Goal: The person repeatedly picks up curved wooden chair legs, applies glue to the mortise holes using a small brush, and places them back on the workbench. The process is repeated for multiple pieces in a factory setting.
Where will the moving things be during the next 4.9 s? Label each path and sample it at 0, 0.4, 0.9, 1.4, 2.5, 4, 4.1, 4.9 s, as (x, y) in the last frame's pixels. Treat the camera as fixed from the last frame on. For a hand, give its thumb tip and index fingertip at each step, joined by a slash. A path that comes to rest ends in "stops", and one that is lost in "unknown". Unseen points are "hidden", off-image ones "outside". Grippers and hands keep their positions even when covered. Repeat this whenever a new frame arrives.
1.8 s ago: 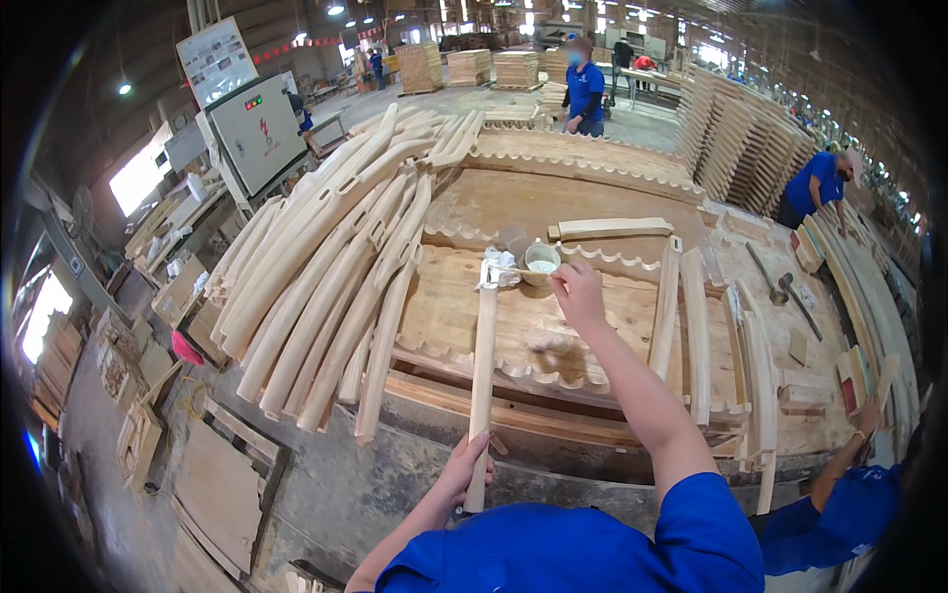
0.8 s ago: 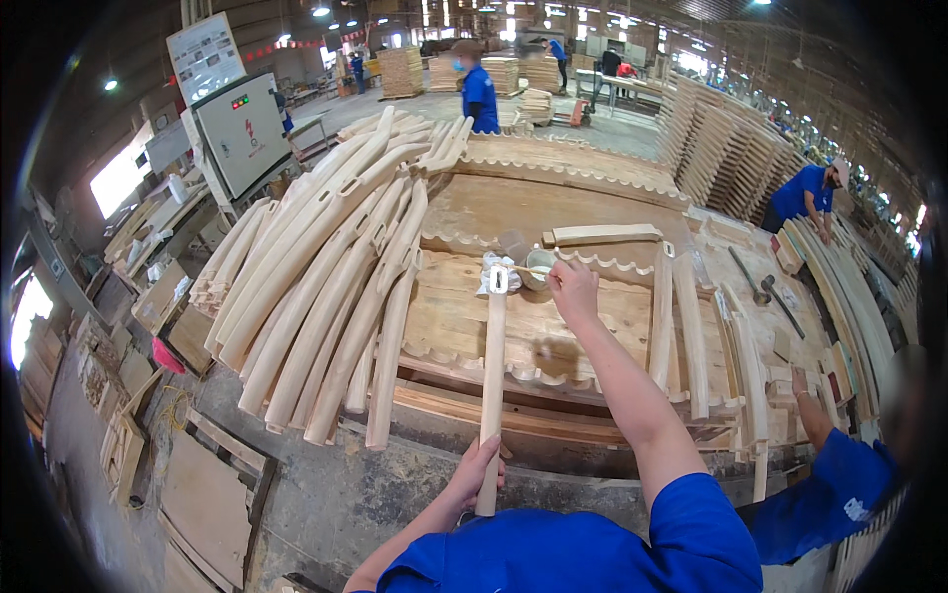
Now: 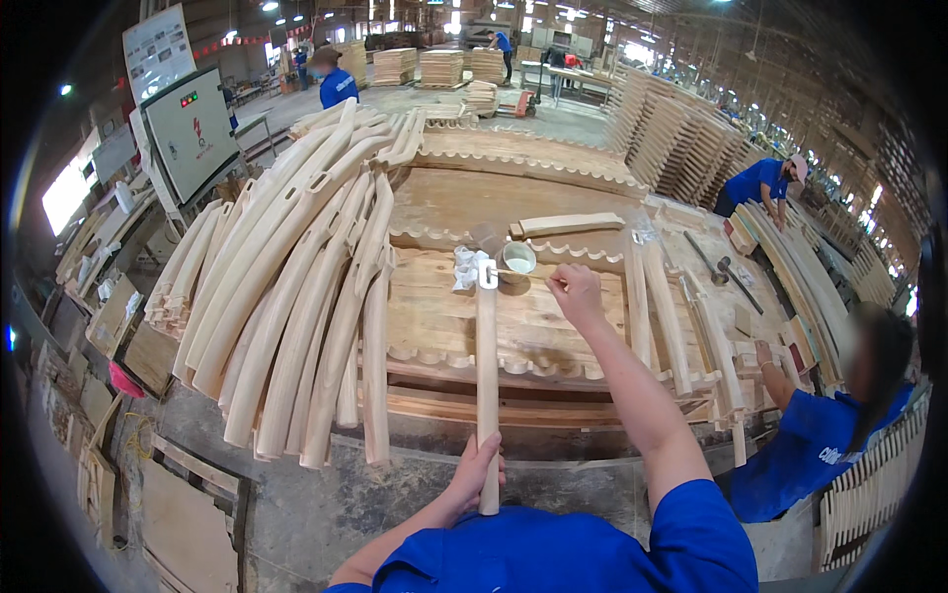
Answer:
small wooden glue brush: (536, 279) (515, 225) (517, 220) (615, 201) (764, 432) (671, 361) (661, 363) (576, 261)
short wooden chair piece with end mortise: (487, 382) (489, 382) (491, 379) (488, 379) (660, 292) (649, 314) stops
long curved wooden chair leg: (287, 219) (287, 219) (287, 219) (287, 219) (287, 219) (287, 219) (286, 218) (430, 308)
left hand: (496, 436)/(497, 440) (504, 444)/(494, 427) (506, 445)/(489, 418) (499, 460)/(485, 427) (665, 318)/(667, 280) (258, 288)/(249, 264) (255, 287)/(247, 262) (433, 455)/(408, 430)
right hand: (549, 283)/(555, 282) (504, 247)/(503, 247) (510, 246)/(513, 247) (610, 206)/(615, 203) (760, 439)/(756, 436) (670, 385)/(669, 385) (658, 383)/(658, 382) (575, 254)/(571, 259)

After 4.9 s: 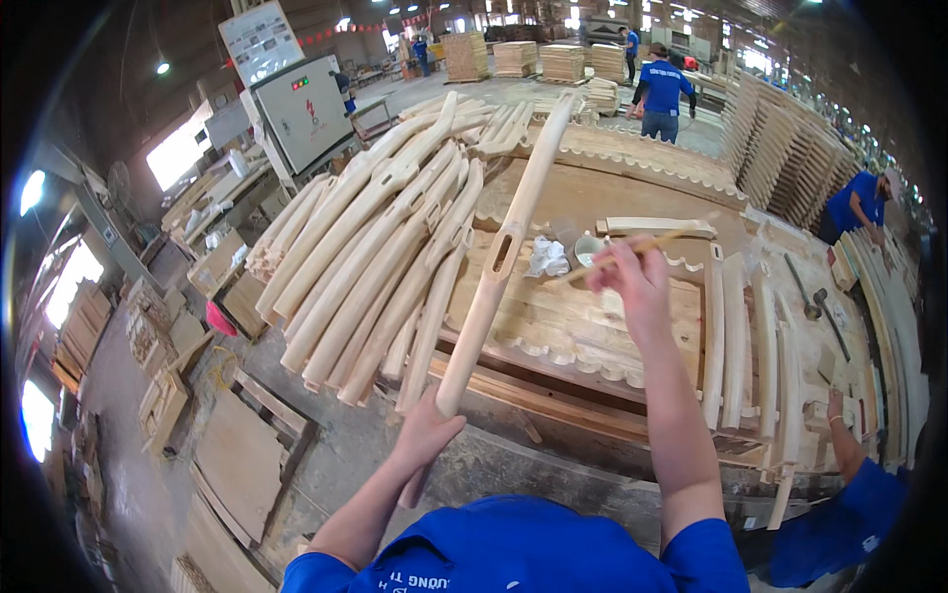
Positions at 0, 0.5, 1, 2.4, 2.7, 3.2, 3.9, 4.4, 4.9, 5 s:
small wooden glue brush: (622, 254) (533, 233) (508, 276) (548, 255) (597, 275) (610, 275) (553, 281) (477, 313) (500, 286) (501, 272)
long curved wooden chair leg: (492, 285) (493, 321) (496, 331) (496, 329) (465, 316) (491, 338) (495, 331) (491, 332) (498, 338) (493, 341)
left hand: (457, 416)/(445, 389) (492, 426)/(468, 399) (495, 427)/(469, 395) (482, 404)/(491, 392) (440, 386)/(445, 343) (474, 403)/(469, 360) (451, 433)/(477, 437) (455, 438)/(478, 440) (467, 444)/(482, 437) (468, 444)/(479, 435)
right hand: (620, 246)/(618, 252) (515, 241)/(518, 248) (497, 284)/(506, 286) (543, 249)/(543, 260) (583, 268)/(579, 277) (601, 268)/(599, 273) (536, 279)/(539, 286) (477, 300)/(486, 301) (488, 298)/(499, 305) (492, 287)/(502, 294)

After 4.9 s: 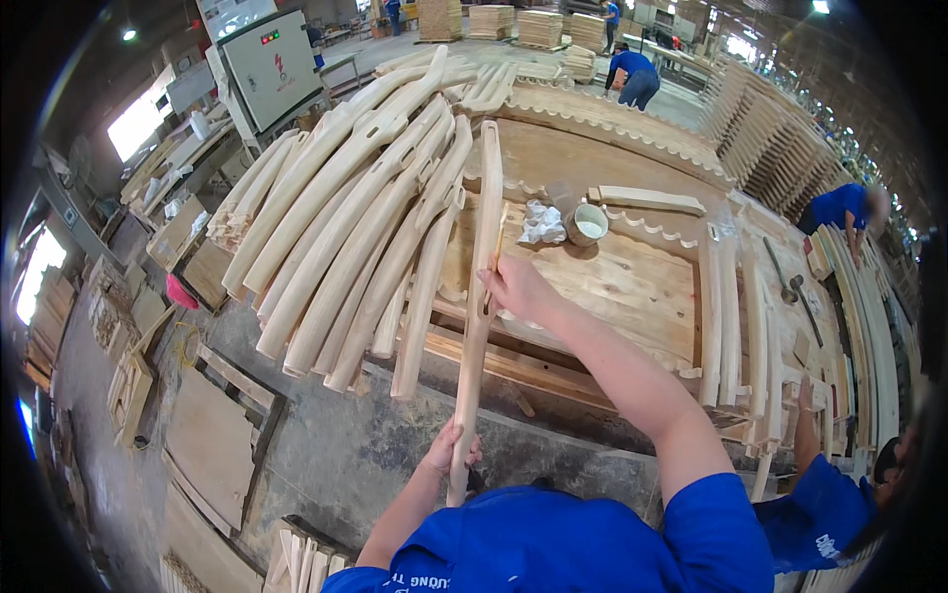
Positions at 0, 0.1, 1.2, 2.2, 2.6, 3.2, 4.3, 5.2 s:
small wooden glue brush: (495, 255) (496, 239) (604, 212) (603, 252) (604, 243) (565, 240) (559, 249) (555, 264)
long curved wooden chair leg: (480, 308) (475, 311) (521, 290) (502, 280) (500, 283) (502, 287) stops
left hand: (458, 426)/(471, 416) (460, 425)/(469, 414) (489, 419)/(455, 358) (483, 403)/(488, 399) (492, 401)/(496, 406) stops
right hand: (481, 269)/(493, 276) (486, 256)/(496, 264) (623, 215)/(621, 212) (610, 251)/(612, 252) (617, 245)/(620, 244) (584, 243)/(582, 249) (570, 258)/(574, 258) (570, 267)/(575, 267)

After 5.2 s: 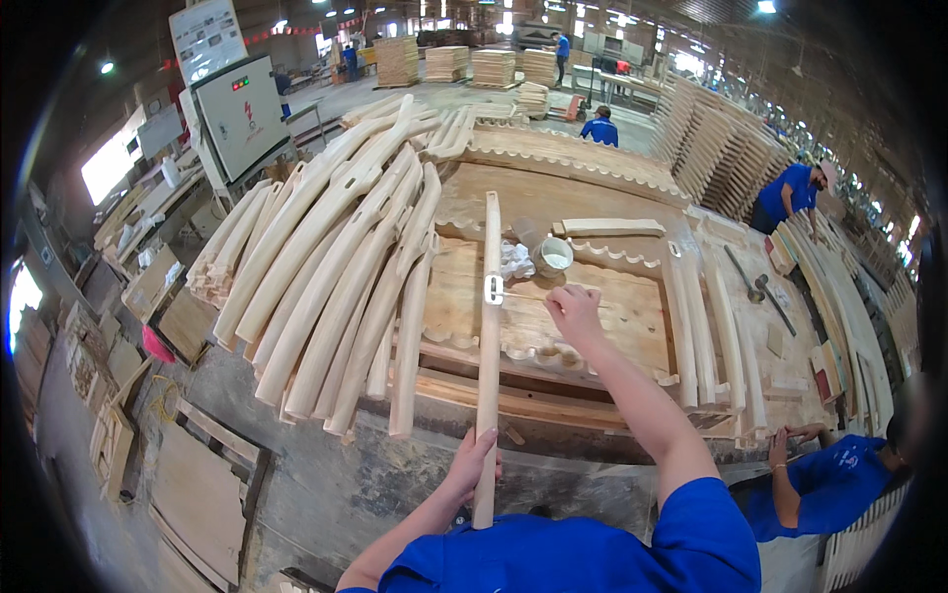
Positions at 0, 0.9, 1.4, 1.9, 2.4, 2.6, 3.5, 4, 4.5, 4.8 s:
small wooden glue brush: (533, 298) (517, 232) (534, 230) (680, 368) (815, 466) (731, 495) (755, 427) (768, 456) (661, 417) (627, 397)
long curved wooden chair leg: (490, 323) (487, 327) (486, 326) (611, 301) (736, 344) (745, 344) (755, 336) (849, 344) (849, 344) hidden
long curved wooden chair leg: hidden hidden hidden hidden hidden hidden hidden (334, 210) (296, 198) (307, 183)
left hand: (493, 431)/(494, 434) (510, 439)/(492, 411) (509, 449)/(497, 420) (575, 452)/(562, 421) (732, 421)/(721, 408) (740, 425)/(729, 413) (679, 389)/(697, 396) (671, 424)/(673, 421) (275, 247)/(260, 236) (277, 246)/(265, 231)
right hand: (548, 299)/(553, 299) (511, 259)/(513, 259) (520, 250)/(521, 250) (682, 369)/(672, 365) (792, 476)/(787, 474) (739, 466)/(743, 458) (736, 452)/(748, 424) (757, 461)/(753, 453) (657, 424)/(649, 420) (623, 416)/(618, 415)

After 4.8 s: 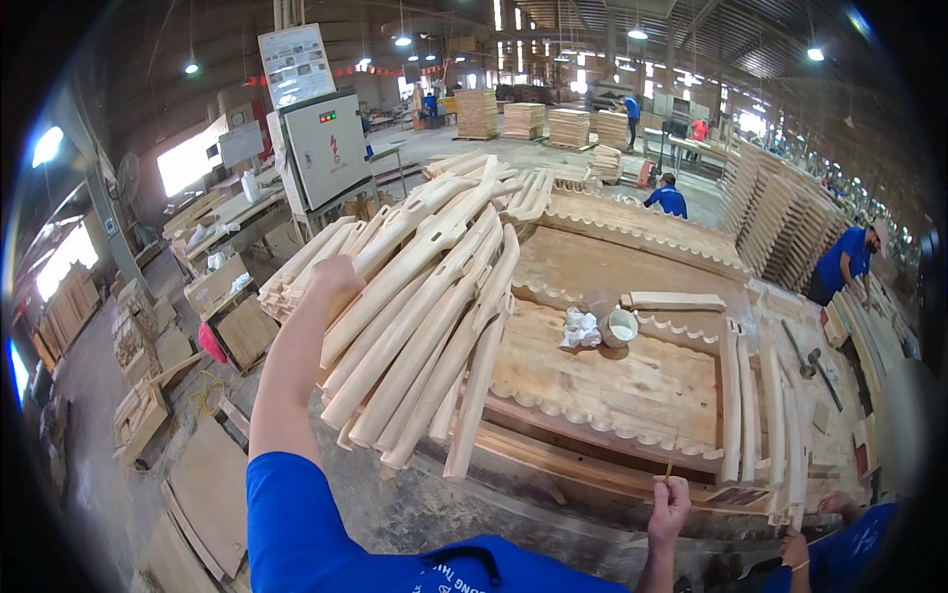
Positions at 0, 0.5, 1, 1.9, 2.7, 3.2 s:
small wooden glue brush: (670, 466) (687, 444) (645, 287) (535, 333) (583, 344) (625, 333)
long curved wooden chair leg: (393, 230) (388, 202) (512, 363) (528, 397) (535, 393) (545, 397)
left hand: (355, 283)/(345, 266) (313, 306)/(302, 280) (485, 492)/(470, 475) (524, 490)/(501, 457) (508, 465)/(509, 447) (489, 479)/(497, 429)
right hand: (663, 484)/(659, 483) (679, 445)/(673, 450) (654, 321)/(648, 325) (528, 342)/(534, 350) (567, 340)/(566, 349) (615, 327)/(608, 341)

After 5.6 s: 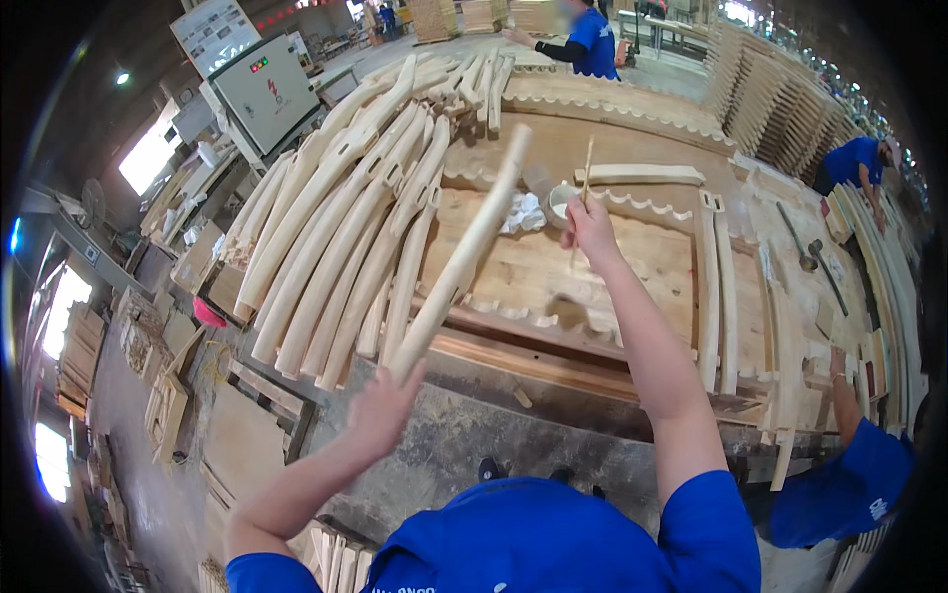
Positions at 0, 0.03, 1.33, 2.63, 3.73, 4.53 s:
small wooden glue brush: (584, 196) (586, 189) (618, 243) (490, 225) (465, 283) (581, 189)
left hand: (403, 397)/(420, 354) (394, 383)/(417, 341) (433, 389)/(471, 383) (448, 388)/(476, 392) (466, 396)/(469, 391) (434, 388)/(429, 333)
right hand: (570, 195)/(567, 213) (577, 195)/(576, 211) (613, 232)/(611, 236) (472, 231)/(479, 233) (466, 280)/(472, 276) (596, 204)/(597, 204)

